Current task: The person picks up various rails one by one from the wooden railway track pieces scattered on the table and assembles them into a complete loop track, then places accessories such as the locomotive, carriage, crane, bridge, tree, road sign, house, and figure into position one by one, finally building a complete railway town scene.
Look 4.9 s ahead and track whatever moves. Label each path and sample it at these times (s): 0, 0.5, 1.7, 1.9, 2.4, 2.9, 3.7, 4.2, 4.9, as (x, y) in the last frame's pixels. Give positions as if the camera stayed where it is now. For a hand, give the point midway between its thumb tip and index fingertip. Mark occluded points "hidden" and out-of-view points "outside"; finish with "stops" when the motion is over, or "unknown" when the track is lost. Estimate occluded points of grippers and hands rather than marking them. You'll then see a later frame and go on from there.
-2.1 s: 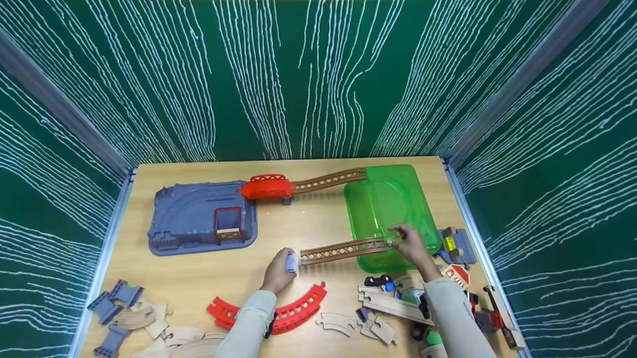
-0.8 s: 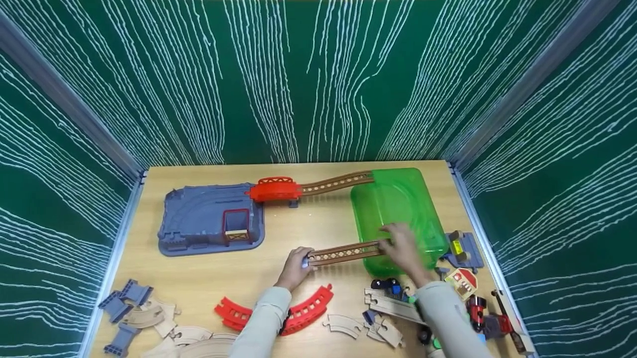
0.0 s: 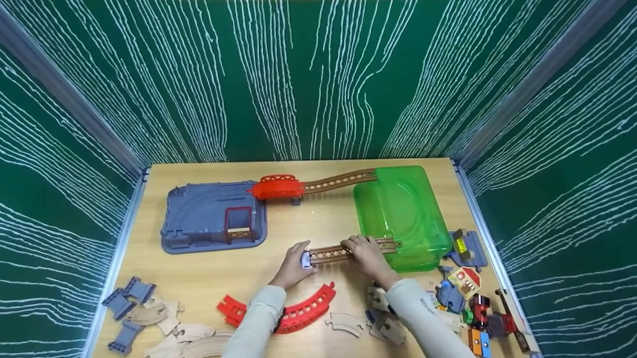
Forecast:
left hand: (326, 253) (327, 256) (329, 256) (330, 255) (329, 255) (327, 255) (325, 254) (311, 260) (298, 283)
right hand: (357, 249) (358, 250) (359, 249) (360, 249) (359, 249) (360, 248) (360, 249) (355, 252) (372, 267)

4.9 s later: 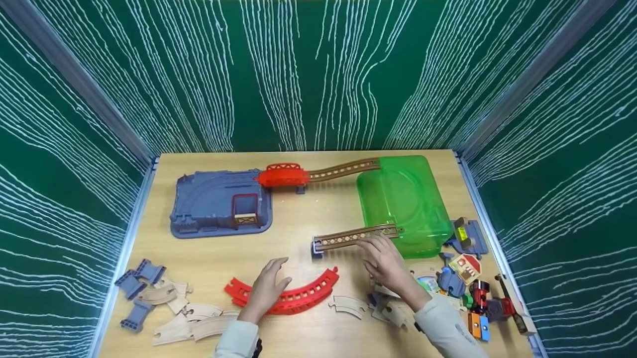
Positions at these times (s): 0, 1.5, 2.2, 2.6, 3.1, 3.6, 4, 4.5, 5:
straight wooden track piece: (384, 285) (400, 288) (399, 285) (374, 276) (333, 271) (327, 269) (317, 264) (296, 256) (279, 251)
left hand: (303, 265) (301, 295) (307, 290) (330, 281) (341, 268) (336, 267) (324, 261) (296, 254) (280, 249)
right hand: (374, 249) (430, 292) (423, 284) (395, 272) (359, 269) (348, 265) (348, 259) (351, 247) (345, 246)

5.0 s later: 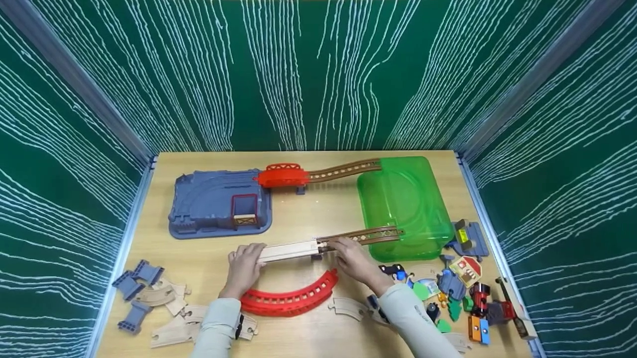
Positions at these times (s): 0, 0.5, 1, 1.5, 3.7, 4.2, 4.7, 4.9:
gray plastic track support: (134, 317) (134, 317) (134, 317) (134, 317) (134, 317) (142, 306) (149, 296) (177, 275)
right hand: (346, 248) (341, 253) (336, 255) stops

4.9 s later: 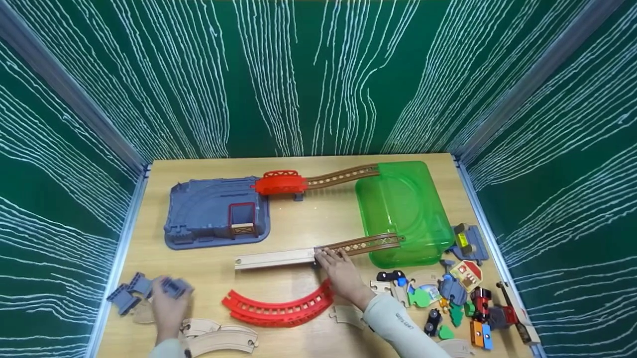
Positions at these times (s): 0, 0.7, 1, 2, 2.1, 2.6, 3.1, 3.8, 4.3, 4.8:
gray plastic track support: (174, 288) (230, 267) (229, 266) (212, 266) (214, 267) (222, 270) (231, 266) (232, 264) (235, 264) (238, 263)
left hand: (192, 282) (247, 263) (247, 262) (224, 262) (226, 264) (239, 270) (247, 262) (256, 258) stops

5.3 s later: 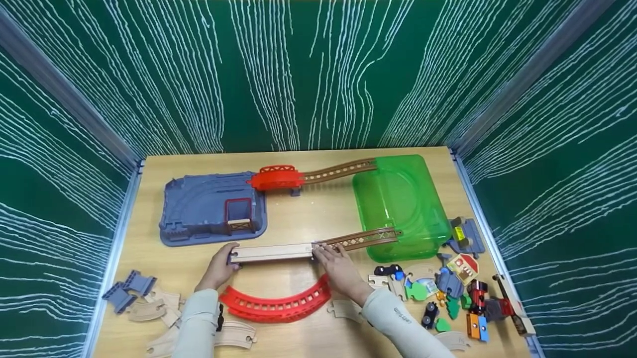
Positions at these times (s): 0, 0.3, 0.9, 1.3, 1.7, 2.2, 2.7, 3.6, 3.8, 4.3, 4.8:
right hand: (333, 260) (329, 257) (315, 250) stops

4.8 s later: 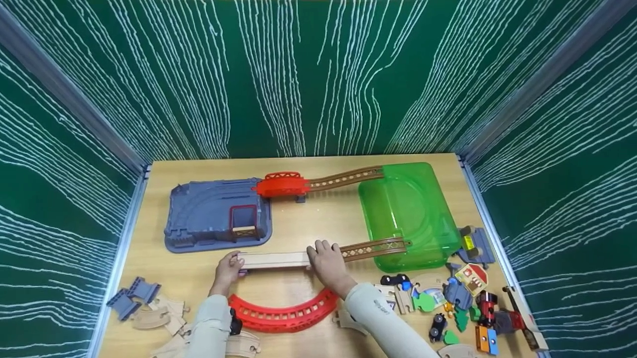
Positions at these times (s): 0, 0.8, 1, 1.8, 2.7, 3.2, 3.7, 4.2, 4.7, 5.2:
left hand: (256, 252) (255, 247) (261, 238) (260, 226) (265, 223) unknown
right hand: (322, 257) (324, 254) (337, 244) (408, 229) unknown

